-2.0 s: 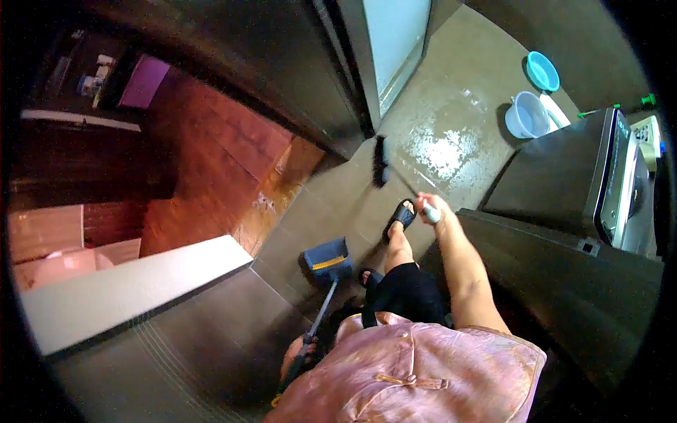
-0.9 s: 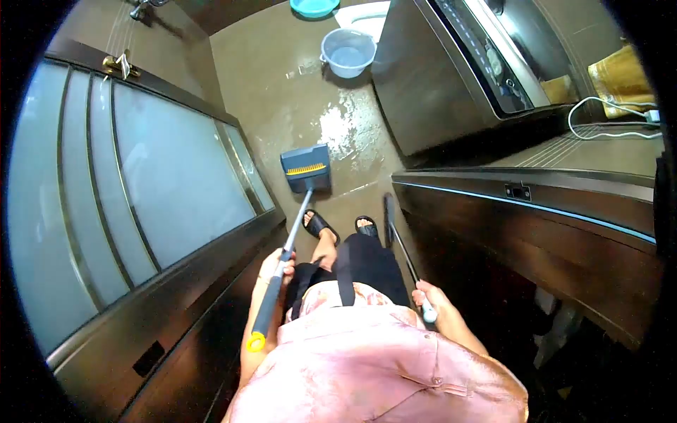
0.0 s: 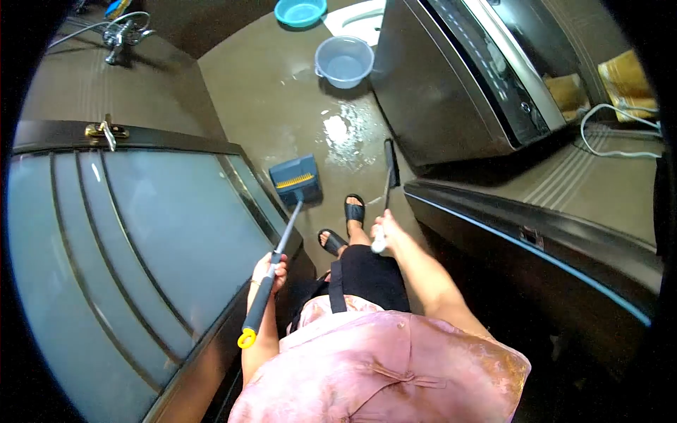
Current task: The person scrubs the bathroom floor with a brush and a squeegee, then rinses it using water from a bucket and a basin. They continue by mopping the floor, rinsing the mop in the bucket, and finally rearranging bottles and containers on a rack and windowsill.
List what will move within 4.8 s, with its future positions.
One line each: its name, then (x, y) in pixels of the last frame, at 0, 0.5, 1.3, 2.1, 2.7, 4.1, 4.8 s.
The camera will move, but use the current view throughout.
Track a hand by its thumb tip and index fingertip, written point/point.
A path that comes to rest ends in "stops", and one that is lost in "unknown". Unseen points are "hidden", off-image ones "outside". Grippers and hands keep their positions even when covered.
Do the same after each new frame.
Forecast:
long-handled black bristle brush: (391, 164) (342, 126) (227, 20) outside outside outside (178, 18)
long-handled gray and yellow dustpan: (296, 181) (271, 152) (218, 82) (217, 26) (207, 26) (158, 30) (158, 30)
left hand: (272, 250)/(281, 256) (258, 223)/(267, 231) (202, 132)/(207, 134) (201, 46)/(202, 44) (190, 48)/(193, 47) (154, 12)/(151, 16) (170, 48)/(169, 48)
right hand: (377, 217)/(381, 210) (371, 184)/(365, 185) (262, 52)/(265, 54) outside outside outside outside

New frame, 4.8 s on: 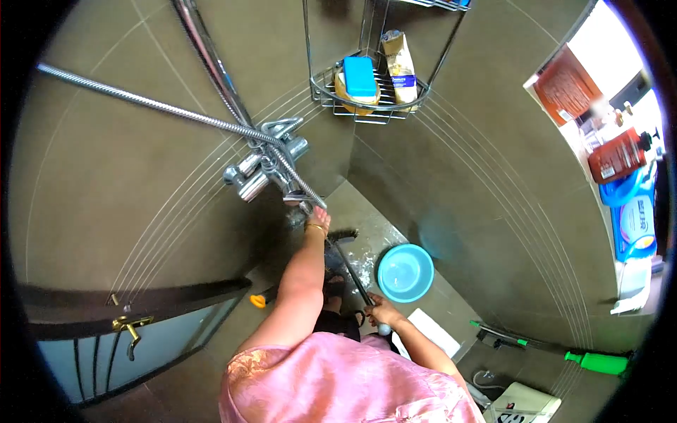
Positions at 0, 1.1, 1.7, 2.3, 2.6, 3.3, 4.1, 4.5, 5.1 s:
long-handled black bristle brush: (338, 238) (329, 210) (329, 216) (328, 203) (327, 201) (327, 213) (315, 216) (307, 248) (324, 247)
long-handled gray and yellow dustpan: (332, 259) (332, 259) (332, 259) (332, 259) (332, 259) (332, 259) (332, 259) (309, 262) (314, 257)
left hand: (312, 209)/(316, 204) (292, 215)/(302, 214) (325, 262)/(333, 267) (306, 223)/(311, 225) (326, 219)/(327, 221) (306, 198)/(308, 202) (315, 282)/(316, 280) (268, 272)/(287, 280) (290, 280)/(296, 283)
right hand: (365, 311)/(367, 294) (304, 211)/(300, 217) (292, 215)/(293, 217) (301, 194)/(294, 198) (291, 211)/(289, 211) (322, 276)/(329, 268) (350, 285)/(354, 287) (345, 331)/(348, 330) (356, 317)/(349, 321)

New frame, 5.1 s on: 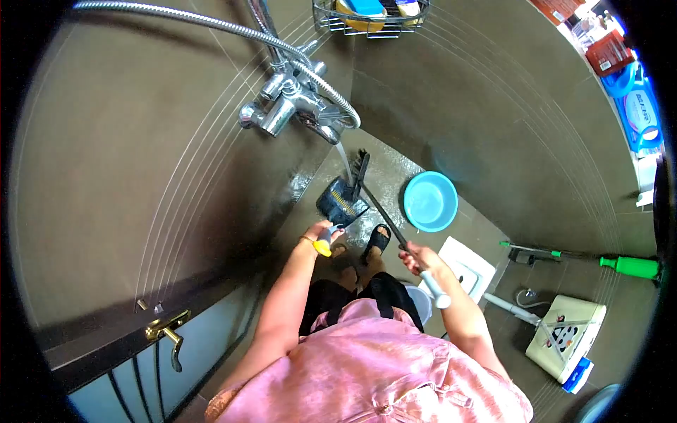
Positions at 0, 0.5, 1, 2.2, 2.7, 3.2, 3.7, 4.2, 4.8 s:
long-handled black bristle brush: (360, 174) (365, 180) (343, 208) (351, 179) (369, 174) (369, 115) (406, 139) (403, 151) (397, 138)
long-handled gray and yellow dustpan: (341, 201) (348, 189) (360, 187) (369, 180) (368, 191) (389, 156) (393, 149) (400, 164) (398, 165)
left hand: (330, 221)/(336, 223) (327, 223)/(338, 226) (336, 220)/(345, 224) (338, 229)/(339, 232) (335, 207)/(339, 213) (332, 205)/(335, 208) (326, 200)/(332, 203) (327, 197)/(334, 199) (323, 201)/(330, 204)
right hand: (410, 241)/(404, 247) (380, 233)/(381, 237) (364, 268)/(365, 273) (396, 269)/(397, 254) (406, 248)/(404, 241) (377, 149)/(380, 152) (412, 179)/(415, 183) (392, 188)/(394, 191) (400, 178)/(400, 179)

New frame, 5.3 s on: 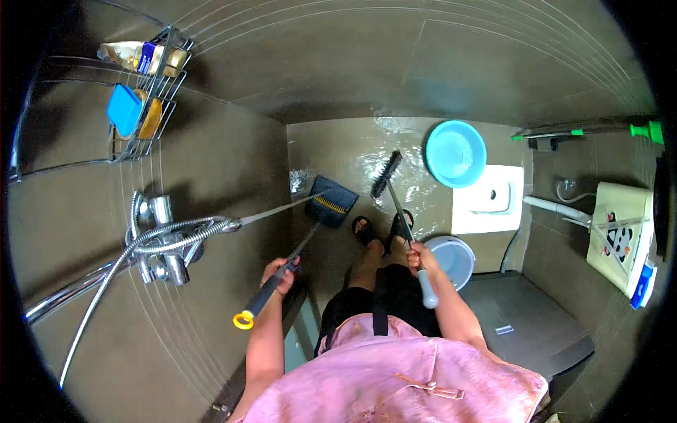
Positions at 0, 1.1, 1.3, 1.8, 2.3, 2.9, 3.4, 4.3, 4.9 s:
long-handled black bristle brush: (386, 174) (478, 228) (486, 219) (532, 247) (541, 263) (507, 241) (402, 249) (443, 236) (296, 233)
long-handled gray and yellow dustpan: (331, 202) (375, 199) (398, 201) (459, 206) (495, 200) (426, 213) (341, 254) (327, 251) (330, 270)
left hand: (282, 261)/(295, 260) (335, 263)/(344, 268) (381, 264)/(385, 269) (491, 265)/(489, 270) (499, 300)/(501, 284) (428, 315)/(429, 310) (327, 353)/(332, 348) (307, 354)/(309, 349) (315, 369)/(318, 362)
right hand: (409, 241)/(411, 243) (471, 262)/(471, 268) (473, 243)/(472, 249) (496, 285)/(496, 279) (497, 306)/(501, 299) (498, 269)/(498, 276) (428, 302)/(427, 299) (455, 262)/(455, 267) (334, 252)/(334, 246)

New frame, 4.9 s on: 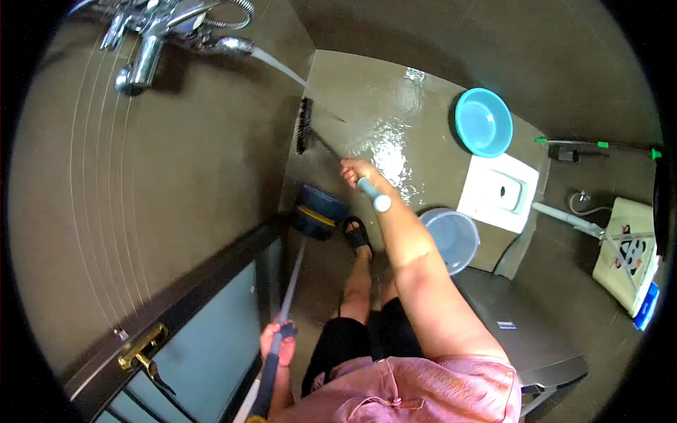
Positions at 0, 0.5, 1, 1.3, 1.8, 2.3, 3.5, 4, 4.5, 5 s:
long-handled black bristle brush: (305, 126) (333, 85) (419, 91) (424, 146) (346, 181) (441, 177) (504, 161) (456, 170) (454, 176) (458, 181)
long-handled gray and yellow dustpan: (318, 213) (330, 197) (348, 183) (359, 191) (339, 230) (346, 182) (339, 101) stops
translucent plastic bucket: (450, 240) (450, 240) (450, 240) (450, 240) (450, 240) (450, 240) (450, 240) (442, 241) (437, 241) (384, 258)
left hand: (275, 326)/(282, 317) (285, 322)/(295, 318) (300, 309)/(307, 305) (293, 314)/(302, 310) (279, 329)/(291, 325) (251, 227)/(252, 236) (440, 176)/(450, 164) (426, 95)/(419, 99) (427, 112)/(417, 116) (434, 119)/(427, 119)
right hand: (345, 163)/(346, 159) (378, 133)/(378, 131) (461, 159)/(462, 169) (453, 239)/(451, 229) (393, 243)/(388, 234) (446, 268)/(451, 253) (465, 193)/(454, 184) (431, 227)/(439, 232) (420, 240)/(420, 239) (387, 271)/(385, 270)

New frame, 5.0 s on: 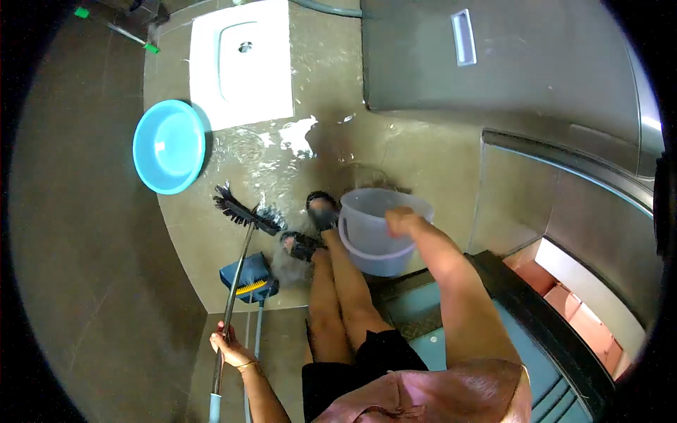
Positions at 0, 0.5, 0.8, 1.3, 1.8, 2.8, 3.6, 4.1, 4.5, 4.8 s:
long-handled black bristle brush: (248, 211) (242, 212) (221, 224) (215, 240) (220, 253) (189, 215) (163, 223) (163, 229) (143, 258) (144, 301)
translucent plastic bucket: (381, 229) (419, 279) (372, 222) (346, 186) (393, 226) (297, 59) (296, 42) stops
turquoise plastic basin: (169, 147) (169, 147) (169, 147) (169, 147) (169, 147) (169, 147) (169, 147) (162, 155) (120, 198) (96, 258)
left hand: (215, 333)/(219, 331) (214, 332)/(220, 331) (214, 337)/(218, 335) (214, 344)/(220, 343) (216, 344)/(219, 340) (202, 335)/(201, 329) (172, 331)/(172, 327) (177, 338)/(178, 335) (164, 334)/(163, 330) (138, 313)/(137, 310)
right hand: (395, 233)/(395, 230) (430, 234)/(425, 244) (382, 224)/(381, 219) (352, 249)/(351, 246) (374, 281)/(373, 276) (298, 98)/(297, 98) (207, 156)/(211, 157) (182, 159)/(190, 154) (128, 221)/(131, 213) (116, 299)/(113, 296)

